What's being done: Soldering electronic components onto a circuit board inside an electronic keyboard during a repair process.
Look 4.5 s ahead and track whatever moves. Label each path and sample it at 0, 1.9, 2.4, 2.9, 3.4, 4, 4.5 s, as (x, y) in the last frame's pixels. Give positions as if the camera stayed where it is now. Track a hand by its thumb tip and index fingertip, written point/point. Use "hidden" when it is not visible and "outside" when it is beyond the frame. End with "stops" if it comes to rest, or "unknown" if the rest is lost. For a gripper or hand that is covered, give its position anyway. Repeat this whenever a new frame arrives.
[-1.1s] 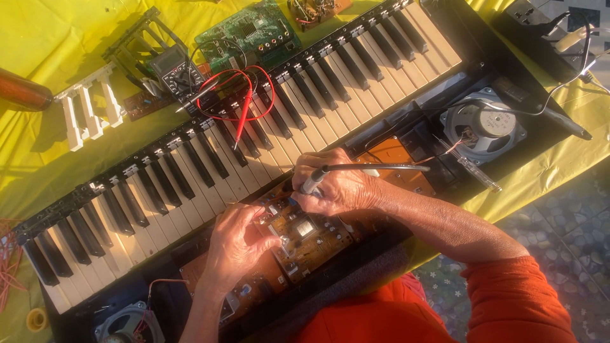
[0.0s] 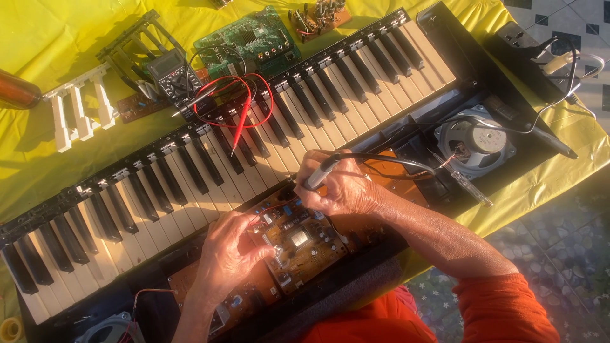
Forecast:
soldering iron with white handle: (319, 175) (331, 170) (309, 188) (286, 218) (307, 190) (317, 191) (313, 189)
right hand: (332, 135)/(336, 163) (308, 171)/(314, 181) (299, 185)/(306, 188) (286, 214)/(288, 202) (299, 186)/(302, 191) (304, 175)/(292, 203) (300, 193)/(317, 207)

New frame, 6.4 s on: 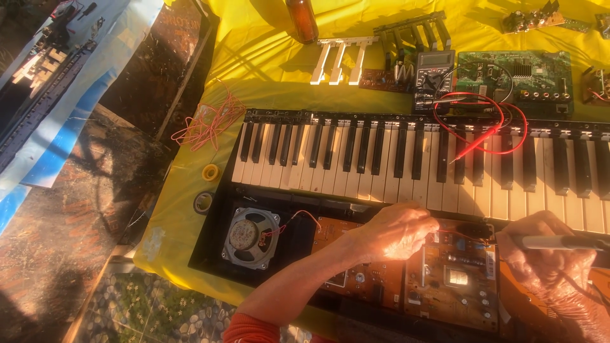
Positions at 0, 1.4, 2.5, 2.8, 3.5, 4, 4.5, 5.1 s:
soldering iron with white handle: (543, 243) (584, 237) (576, 246) (575, 248) (562, 248) (570, 245) (544, 239) (532, 240)
left hand: (421, 241)/(432, 232) (424, 224)/(431, 224) (421, 221)/(423, 226) (420, 222)/(418, 230) (414, 219)/(417, 230) (432, 220)/(430, 223) (429, 225)/(426, 229) (431, 226)/(431, 226)
right hand: (536, 273)/(523, 259) (529, 222)/(530, 232) (529, 229)/(532, 252) (520, 240)/(531, 256) (515, 243)/(519, 258) (520, 227)/(522, 234) (524, 232)/(531, 244) (518, 231)/(524, 239)

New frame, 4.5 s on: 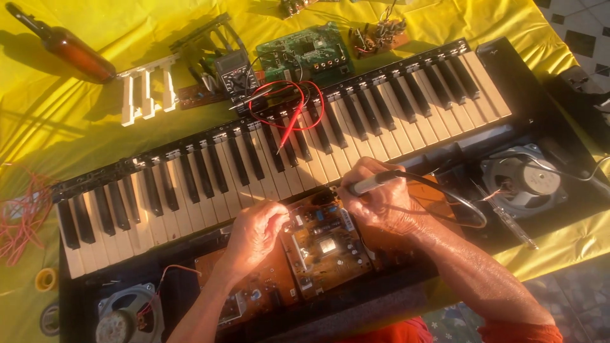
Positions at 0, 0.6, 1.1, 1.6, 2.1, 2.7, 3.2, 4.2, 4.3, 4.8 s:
soldering iron with white handle: (365, 185) (359, 189) (359, 188) (356, 186) (365, 185) (357, 193) (347, 204) (343, 207) (343, 207) (342, 219)
left hand: (285, 218)/(285, 223) (287, 218)/(287, 218) (287, 218)/(287, 218) (286, 217)/(286, 217) (286, 220)/(286, 218) (279, 213)/(280, 213) (283, 211)/(281, 215) (295, 221)/(289, 212) (296, 223)/(287, 212) (314, 270)/(294, 232)
right hand: (350, 186)/(361, 193) (348, 187)/(355, 191) (348, 189)/(353, 191) (347, 192)/(350, 191) (348, 193)/(350, 191) (325, 211)/(325, 209) (310, 217)/(315, 211) (317, 223)/(319, 216) (317, 221)/(320, 216) (316, 220)/(320, 227)

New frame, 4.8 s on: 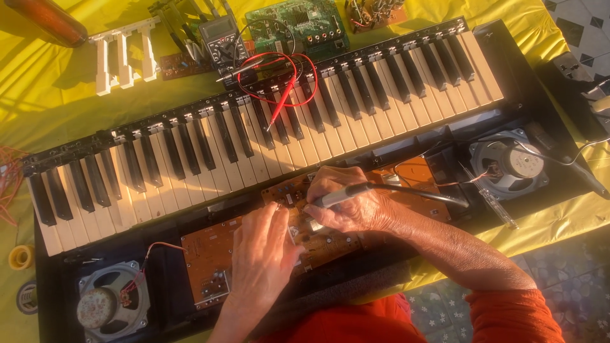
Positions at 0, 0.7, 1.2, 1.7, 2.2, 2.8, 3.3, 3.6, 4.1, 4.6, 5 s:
soldering iron with white handle: (334, 198) (295, 199) (301, 190) (312, 184) (313, 186) (315, 181) (323, 177) (326, 187) (351, 177) (369, 182) (366, 181)
left hand: (302, 248)/(283, 211) (300, 241)/(283, 218) stops
right hand: (307, 199)/(311, 206) (285, 203)/(294, 203) (296, 207)/(302, 207) (293, 202)/(294, 197) (292, 205)/(304, 201) (297, 197)/(311, 195) (316, 190)/(320, 191) (324, 208)/(327, 207) (328, 204)/(345, 201) (340, 206)/(355, 198) (328, 193)/(360, 194)

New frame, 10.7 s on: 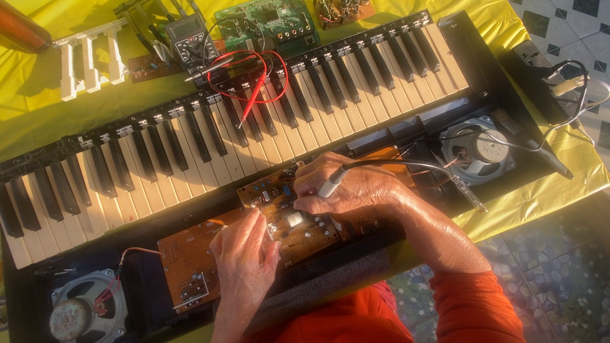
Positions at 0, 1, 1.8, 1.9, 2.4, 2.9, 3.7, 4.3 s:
right hand: (294, 203)/(321, 199) (294, 204)/(322, 201) (301, 205)/(331, 197) (301, 205)/(330, 196) (302, 206)/(331, 199) (303, 209)/(335, 201) (300, 221)/(327, 216) (290, 216)/(320, 209)

